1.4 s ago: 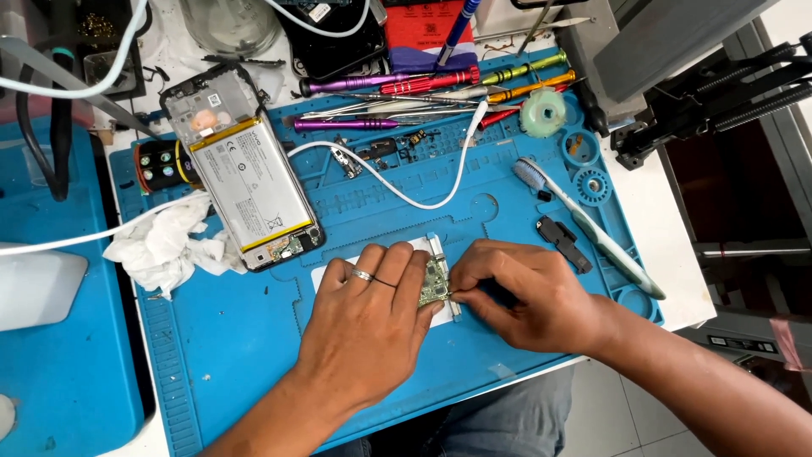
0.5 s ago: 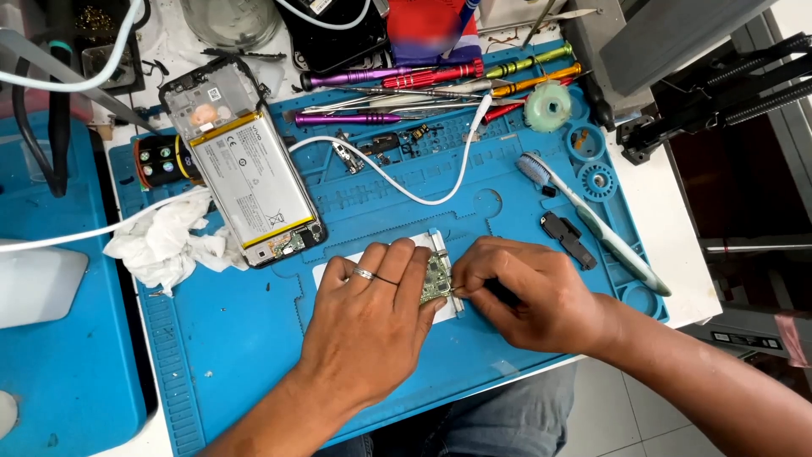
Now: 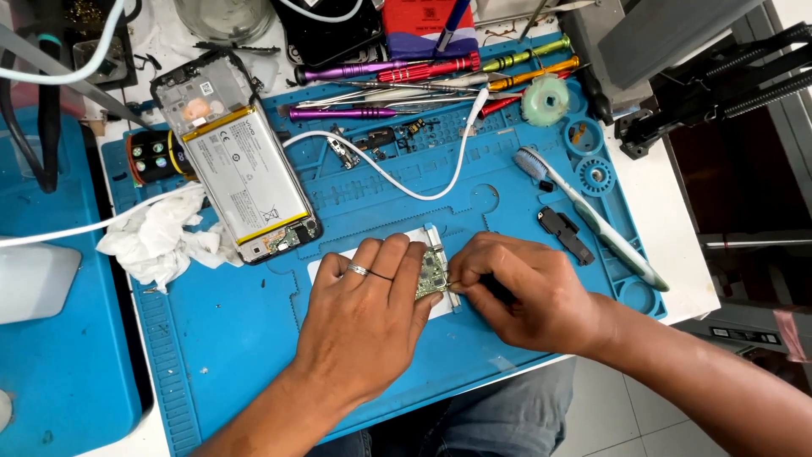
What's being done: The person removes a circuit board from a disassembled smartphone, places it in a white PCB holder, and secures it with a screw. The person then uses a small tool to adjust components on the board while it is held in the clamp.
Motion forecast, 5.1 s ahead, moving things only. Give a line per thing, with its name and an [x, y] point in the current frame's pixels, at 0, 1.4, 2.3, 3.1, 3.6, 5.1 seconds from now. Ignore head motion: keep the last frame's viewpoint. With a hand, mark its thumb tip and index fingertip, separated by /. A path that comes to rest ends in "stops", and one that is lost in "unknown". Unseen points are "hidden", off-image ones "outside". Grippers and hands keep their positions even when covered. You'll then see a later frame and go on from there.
left hand: [440, 292]/[418, 245] [443, 297]/[424, 242] [454, 294]/[435, 237] [447, 289]/[429, 243] [447, 287]/[427, 241] [443, 282]/[418, 240]
right hand: [460, 285]/[468, 287] [464, 291]/[472, 278] [460, 293]/[460, 282] [464, 285]/[462, 287] [462, 280]/[479, 291] [453, 273]/[483, 272]

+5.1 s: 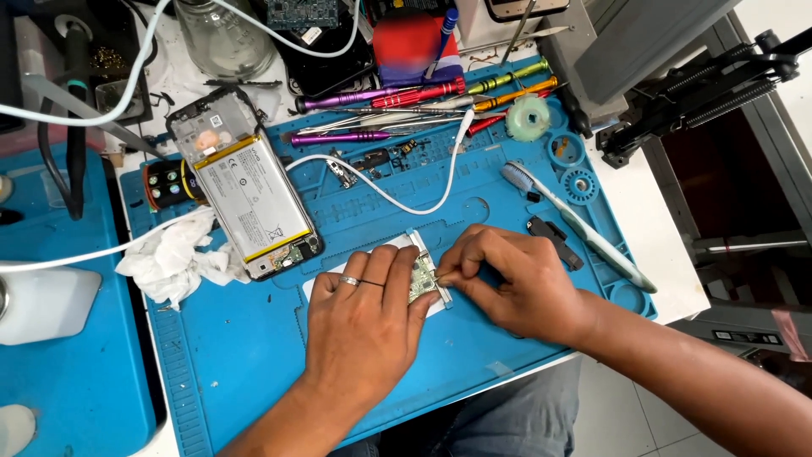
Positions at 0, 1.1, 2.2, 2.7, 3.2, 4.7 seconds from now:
green circuit board: [422, 278] [419, 279] [418, 278] [419, 277] [408, 282] [395, 282]
left hand: [438, 291]/[412, 251] [433, 294]/[407, 251] [432, 295]/[407, 250] [432, 292]/[405, 251] [425, 302]/[402, 245] [381, 317]/[364, 267]
right hand: [446, 281]/[473, 279] [437, 255]/[435, 255] [451, 272]/[432, 251] [439, 284]/[429, 253] [437, 296]/[417, 257] [423, 297]/[402, 248]

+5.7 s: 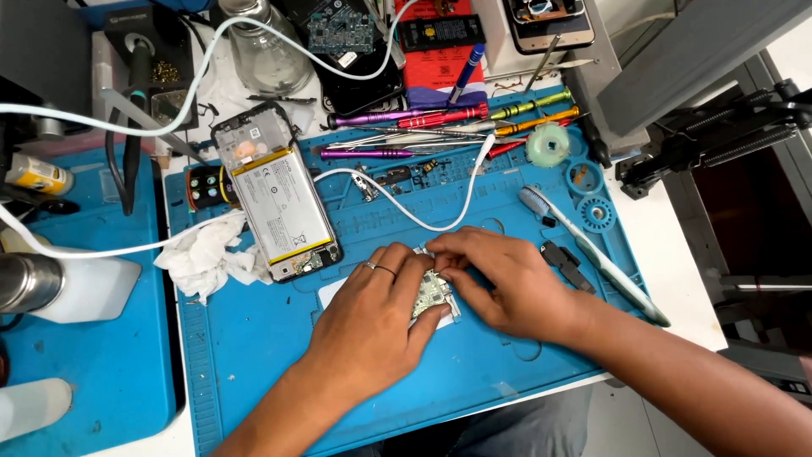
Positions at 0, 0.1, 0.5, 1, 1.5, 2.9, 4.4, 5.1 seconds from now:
green circuit board: [431, 292] [430, 294] [429, 295] [429, 296] [429, 297] [420, 302] stops
left hand: [448, 309]/[432, 267] [446, 310]/[428, 272] [446, 308]/[426, 270] [445, 307]/[425, 269] [445, 309]/[425, 271] [438, 316]/[425, 272] [434, 318]/[422, 281] [435, 316]/[426, 274]
right hand: [447, 275]/[431, 247] [442, 274]/[427, 255] [441, 278]/[426, 259] [445, 277]/[434, 273] [448, 279]/[440, 280] [442, 295]/[436, 258] [443, 280]/[458, 275] [444, 307]/[447, 292]

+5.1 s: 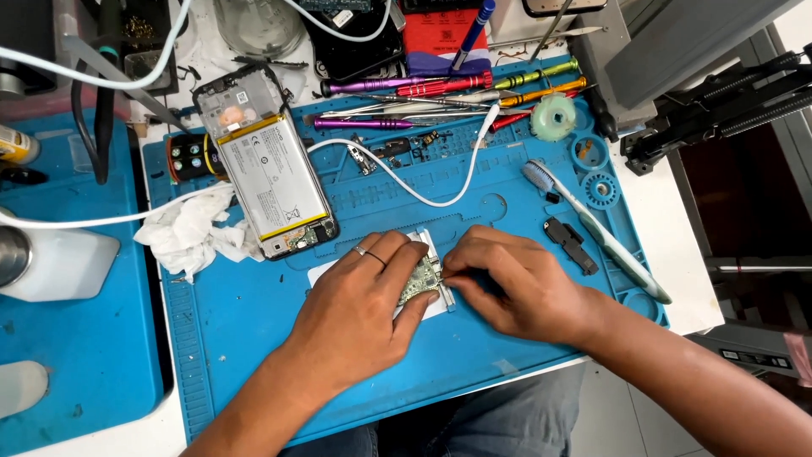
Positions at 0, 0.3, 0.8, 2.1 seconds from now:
green circuit board: [420, 279] [420, 282] [417, 282] [400, 281]
left hand: [437, 293]/[427, 250] [435, 297]/[426, 253] [437, 299]/[426, 244] [407, 309]/[400, 246]
right hand: [448, 283]/[452, 267] [453, 281]/[461, 281] [445, 274]/[464, 255] [449, 266]/[458, 264]

